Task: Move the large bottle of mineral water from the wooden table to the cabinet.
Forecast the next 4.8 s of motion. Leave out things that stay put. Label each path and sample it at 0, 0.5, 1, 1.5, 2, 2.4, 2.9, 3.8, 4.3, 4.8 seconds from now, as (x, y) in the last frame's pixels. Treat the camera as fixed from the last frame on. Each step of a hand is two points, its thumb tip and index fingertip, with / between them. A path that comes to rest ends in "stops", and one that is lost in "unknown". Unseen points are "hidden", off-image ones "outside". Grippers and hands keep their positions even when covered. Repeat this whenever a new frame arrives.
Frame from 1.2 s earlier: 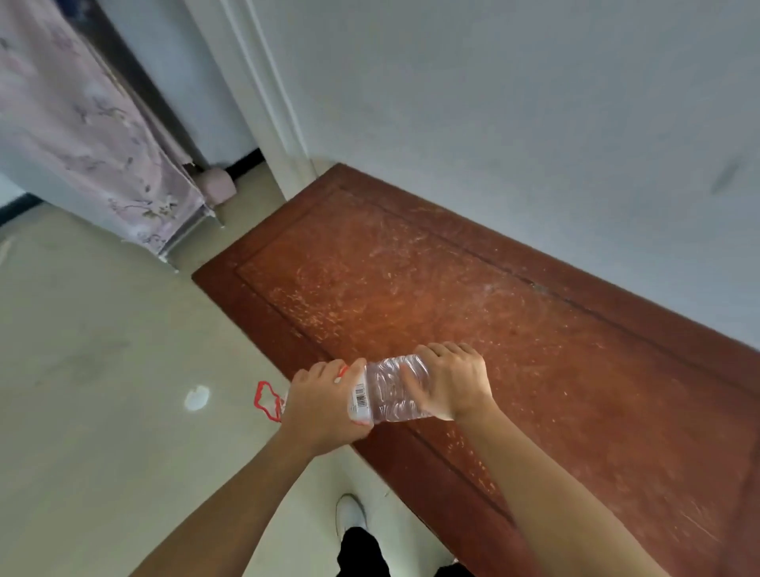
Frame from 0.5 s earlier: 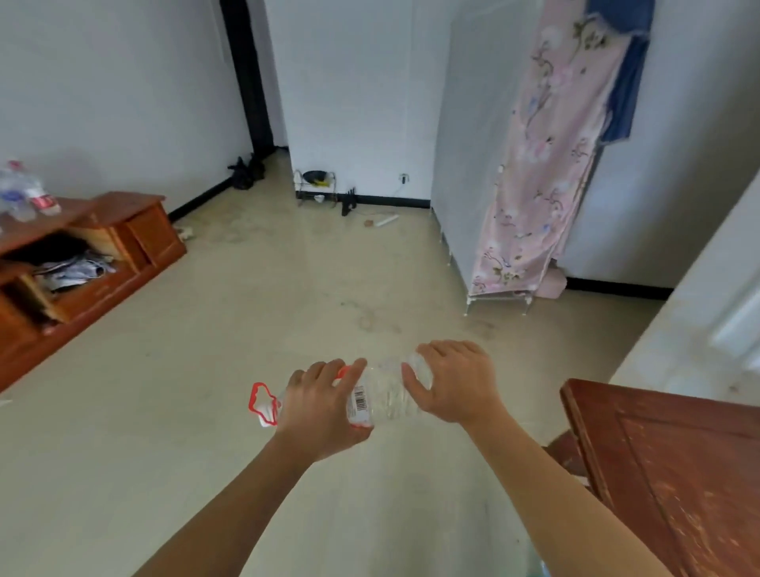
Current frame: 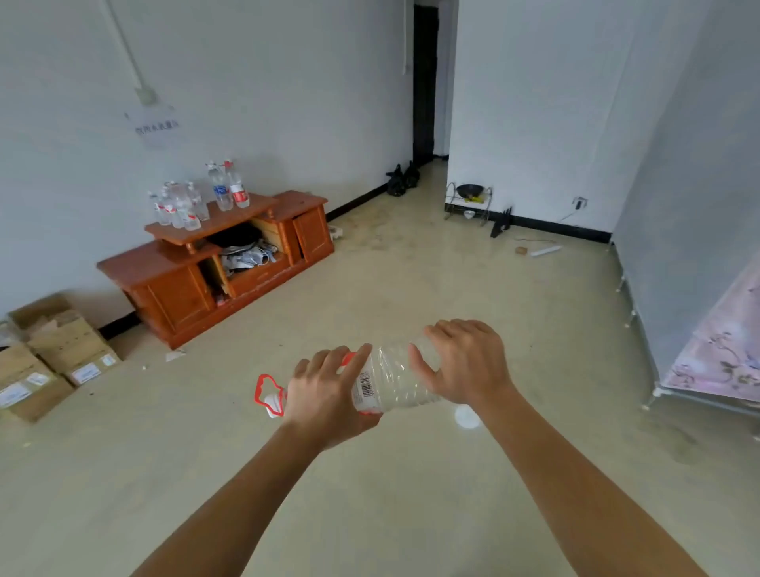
large clear water bottle with white cap and red handle: (378, 379) (304, 268) (264, 217) (251, 184) (217, 176) (211, 171) (214, 178) (209, 196) (210, 195) (211, 188)
left hand: (376, 422)/(361, 358) (311, 290)/(289, 259) (269, 233)/(254, 208) (256, 195)/(244, 179) (222, 185)/(212, 177) (215, 175)/(207, 170) (217, 180)/(210, 173) (211, 192)/(211, 188) (206, 189)/(210, 184) (221, 171)/(223, 172)
right hand: (417, 338)/(437, 339) (322, 237)/(336, 242) (279, 196)/(289, 199) (261, 167)/(269, 171) (225, 161)/(234, 166) (219, 159)/(225, 163) (220, 172)/(224, 178) (220, 204)/(221, 198) (222, 205)/(220, 198) (222, 205)/(223, 204)

